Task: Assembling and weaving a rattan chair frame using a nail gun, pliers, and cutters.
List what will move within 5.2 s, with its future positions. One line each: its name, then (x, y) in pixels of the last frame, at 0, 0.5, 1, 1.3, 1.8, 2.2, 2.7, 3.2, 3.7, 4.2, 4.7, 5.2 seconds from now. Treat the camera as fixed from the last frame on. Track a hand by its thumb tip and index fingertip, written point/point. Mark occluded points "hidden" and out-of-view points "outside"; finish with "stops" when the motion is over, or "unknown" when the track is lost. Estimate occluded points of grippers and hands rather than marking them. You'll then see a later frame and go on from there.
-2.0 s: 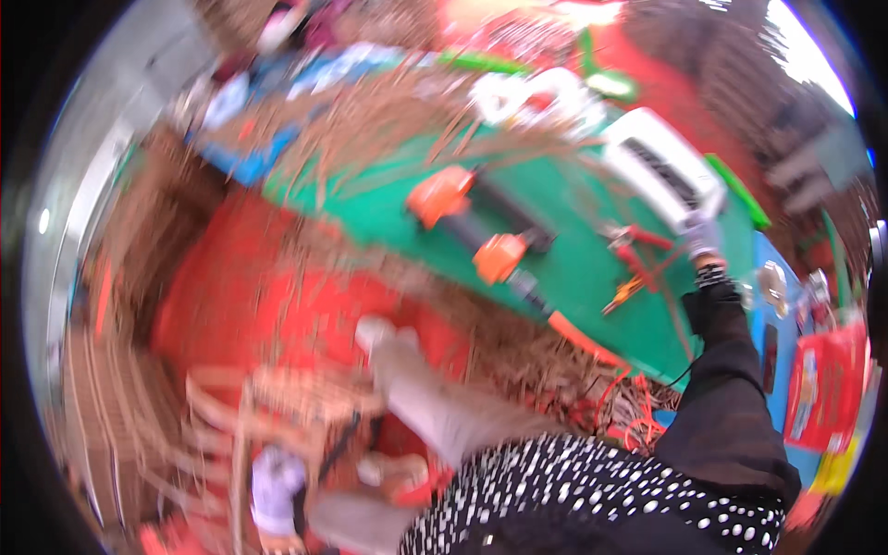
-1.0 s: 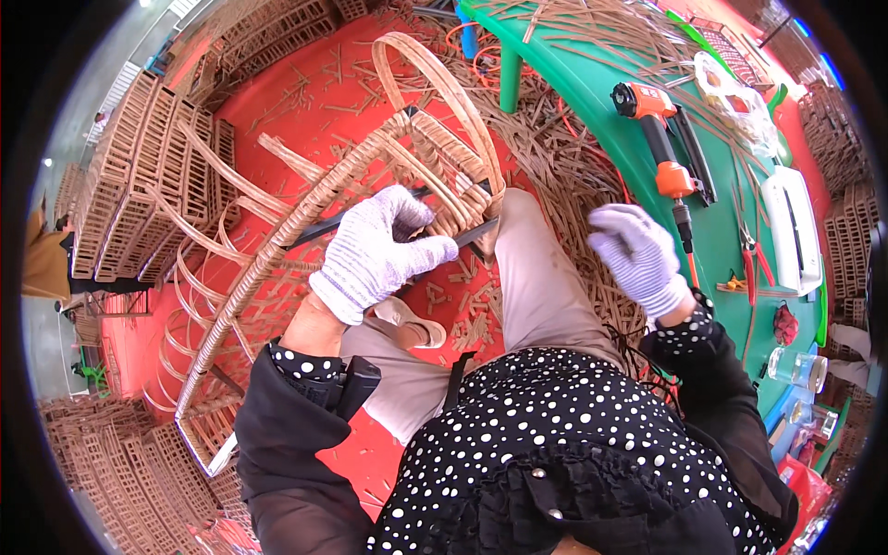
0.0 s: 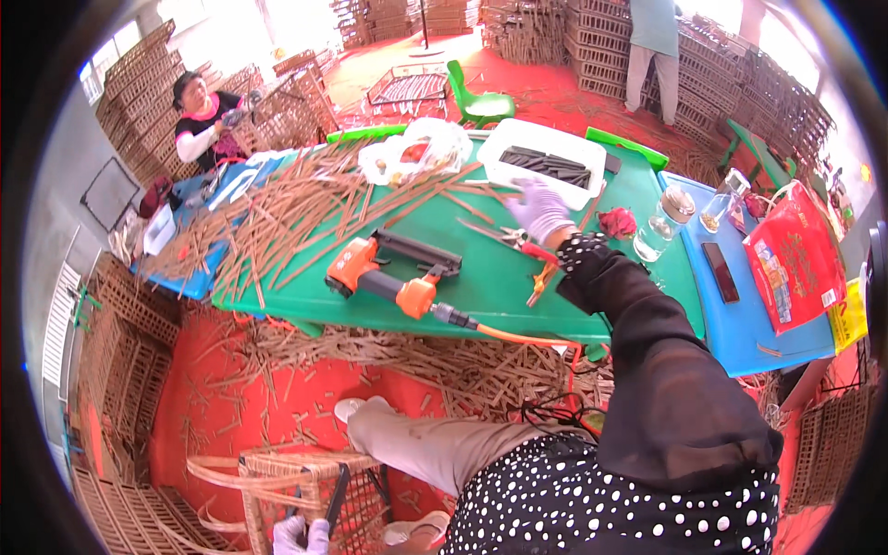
orange and black nail gun: (388, 277) (388, 277) (388, 277) (388, 277) (379, 282) (381, 264) (391, 345) (381, 446) (396, 457) (406, 437) (404, 432) (409, 420)
woven rattan chair frame: (305, 502) (305, 488) (313, 482) (297, 507) (289, 532) (278, 554) (301, 548) stops
white plastic tub of nail strips: (544, 162) (543, 165) (498, 168) (504, 160) (492, 172) (492, 172) (492, 172) (492, 172) (492, 172) (492, 172) (496, 169) (492, 194)
left hand: (321, 522)/(304, 524) (319, 522)/(301, 525) (319, 528)/(304, 530) (323, 521)/(303, 517) (330, 537)/(305, 527) (326, 527)/(284, 497) (367, 534)/(343, 518) (362, 433)/(375, 443) (328, 481)/(378, 448) (328, 467)/(366, 437) (330, 463)/(374, 447) (345, 450)/(387, 435)
right hand: (510, 199)/(514, 182) (559, 195)/(557, 188) (522, 194)/(520, 191) (505, 192)/(499, 174) (390, 314)/(390, 271) (392, 284)/(380, 242) (439, 349)/(404, 332) (437, 450)/(425, 429) (456, 476)/(448, 448) (517, 368)/(490, 340) (515, 186)/(512, 188) (489, 165)/(489, 165)

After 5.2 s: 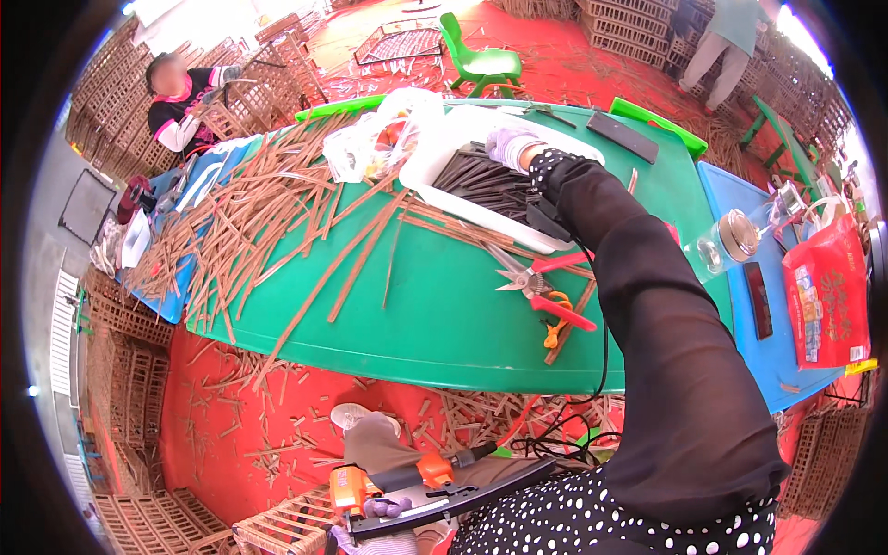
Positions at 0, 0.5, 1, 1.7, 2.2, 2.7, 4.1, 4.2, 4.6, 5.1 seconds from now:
orange and black nail gun: (398, 488) (391, 495) (391, 490) (377, 497) (386, 503) (393, 516) (389, 505) (392, 510) (393, 512) (384, 509)
grey strip of nails: hidden hidden (399, 420) (386, 502) hidden hidden hidden hidden hidden hidden
left hand: (335, 525)/(376, 504) (332, 532)/(370, 514) (326, 516)/(363, 495) (329, 513)/(359, 491) (323, 520)/(356, 496) (317, 532)/(342, 485) (413, 515)/(422, 496) (419, 522)/(423, 501) (433, 515)/(425, 500) (394, 510)/(390, 494)
right hand: (489, 144)/(489, 143) (489, 148)/(492, 139) (436, 422)/(422, 410) (419, 508)/(404, 503) (458, 504)/(395, 508) (410, 528)/(328, 530) (337, 523)/(329, 519) (349, 527)/(341, 526) (344, 526)/(335, 524) (339, 520)/(331, 516)

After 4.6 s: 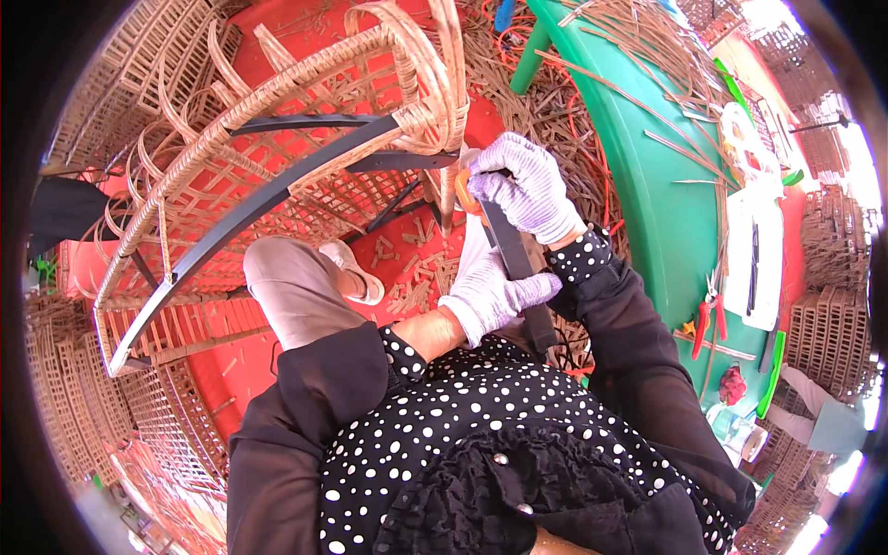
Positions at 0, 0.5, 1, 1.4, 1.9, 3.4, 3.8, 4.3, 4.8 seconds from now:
orange and black nail gun: (504, 239) (511, 228) (537, 217) (551, 220) (556, 228) (682, 160) stops
woven rattan chair frame: (277, 191) (277, 191) (277, 191) (277, 191) (277, 191) (262, 162) (260, 154) (268, 170) (263, 161)
left hand: (558, 287)/(542, 270) (533, 240)/(533, 229) (567, 182)/(566, 190) (521, 147)/(528, 170) (515, 193)/(520, 201) (388, 143)/(402, 145) (386, 83)/(398, 93) (438, 301)/(452, 265) (380, 146)/(391, 120)
right hand: (474, 183)/(483, 171) (486, 176)/(493, 164) (572, 207)/(522, 234) (577, 215)/(549, 224) (587, 227)/(564, 232) (442, 189)/(441, 162) (430, 206)/(431, 169) (437, 184)/(428, 187) (401, 238)/(402, 234)

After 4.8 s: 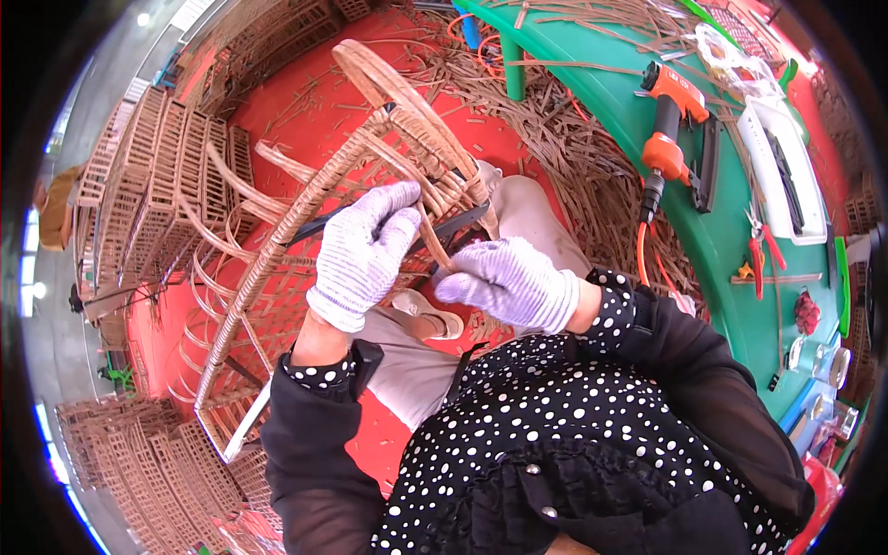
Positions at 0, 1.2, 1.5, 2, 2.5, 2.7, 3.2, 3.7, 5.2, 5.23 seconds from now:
woven rattan chair frame: (319, 250) (317, 250) (311, 254) (303, 270) (314, 275) (310, 279) (297, 305) (319, 257) (320, 277) (323, 274)
left hand: (409, 215)/(410, 190) (410, 209)/(409, 196) (408, 203)/(407, 193) (380, 199)/(397, 195) (468, 283)/(472, 260) (484, 292)/(485, 271) (479, 283)/(478, 255) (417, 216)/(439, 198) (381, 220)/(375, 218) (388, 221)/(382, 216)
right hand: (452, 284)/(453, 279) (442, 221)/(449, 189) (449, 217)/(445, 199) (448, 222)/(438, 188) (475, 222)/(452, 199) (457, 224)/(423, 207) (458, 213)/(446, 186) (445, 206)/(439, 188) (455, 213)/(446, 202) (459, 212)/(450, 201)

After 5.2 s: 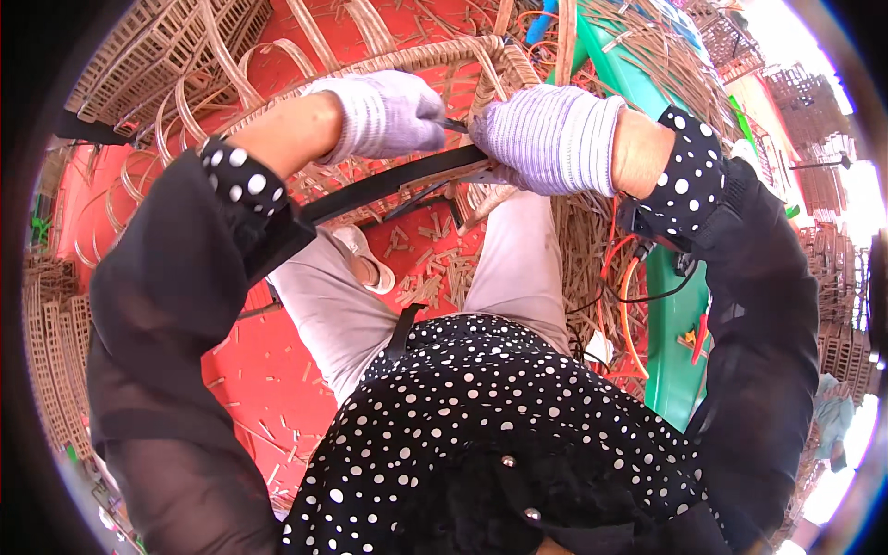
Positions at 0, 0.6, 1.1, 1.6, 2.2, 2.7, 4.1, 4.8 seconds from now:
orange and black nail gun: (709, 186) (709, 186) (709, 186) (709, 186) (709, 186) (681, 199) (700, 181) (652, 139)
woven rattan chair frame: (333, 153) (350, 141) (320, 142) (341, 132) (339, 140) (412, 99) (337, 149) (331, 147)
left hand: (438, 133)/(424, 127) (487, 140)/(479, 149) (480, 122)/(472, 123) (478, 128)/(474, 127) (471, 177)/(482, 157) (472, 173)/(479, 153) (489, 186)/(501, 172) (494, 193)/(501, 180)
right hand: (514, 164)/(505, 150) (507, 165)/(488, 116) (499, 163)/(491, 139) (495, 173)/(497, 136) (530, 145)/(522, 103) (679, 174)/(718, 185) (714, 293)/(693, 225) (681, 268)/(660, 203)

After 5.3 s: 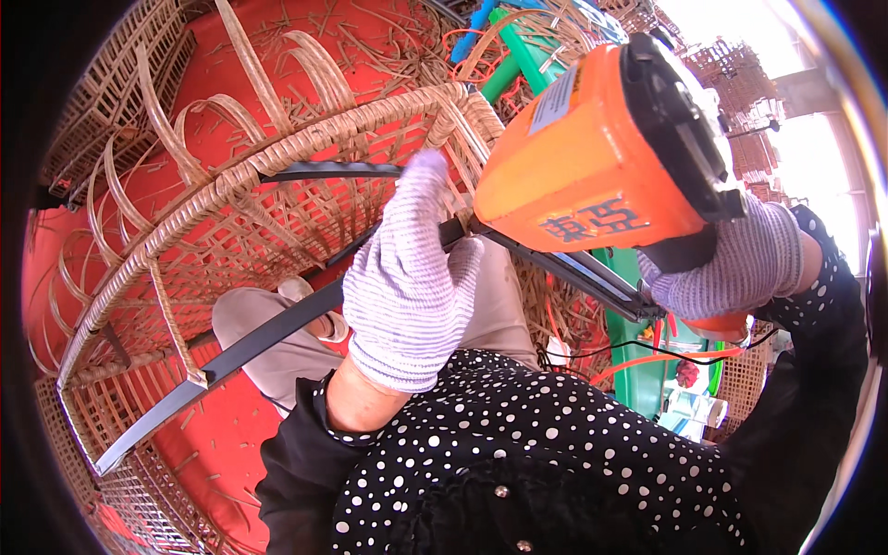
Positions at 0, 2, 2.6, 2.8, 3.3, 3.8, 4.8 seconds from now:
woven rattan chair frame: (277, 250) (366, 184) (288, 216) (280, 221) (289, 221) (307, 223) (300, 196)
red-handled cutters: hidden (657, 320) (528, 232) (514, 216) (502, 195) (627, 183) (700, 274)
left hand: (464, 249)/(441, 168) (428, 201)/(425, 213) (441, 140)/(426, 192) (446, 143)/(433, 196) (452, 149)/(431, 206) (396, 196)/(376, 180) (319, 71)/(316, 68)
right hand: (664, 288)/(637, 225) (652, 336)/(664, 322) (549, 247)/(561, 186) (537, 230)/(538, 162) (534, 211)/(511, 141) (620, 212)/(645, 178) unknown

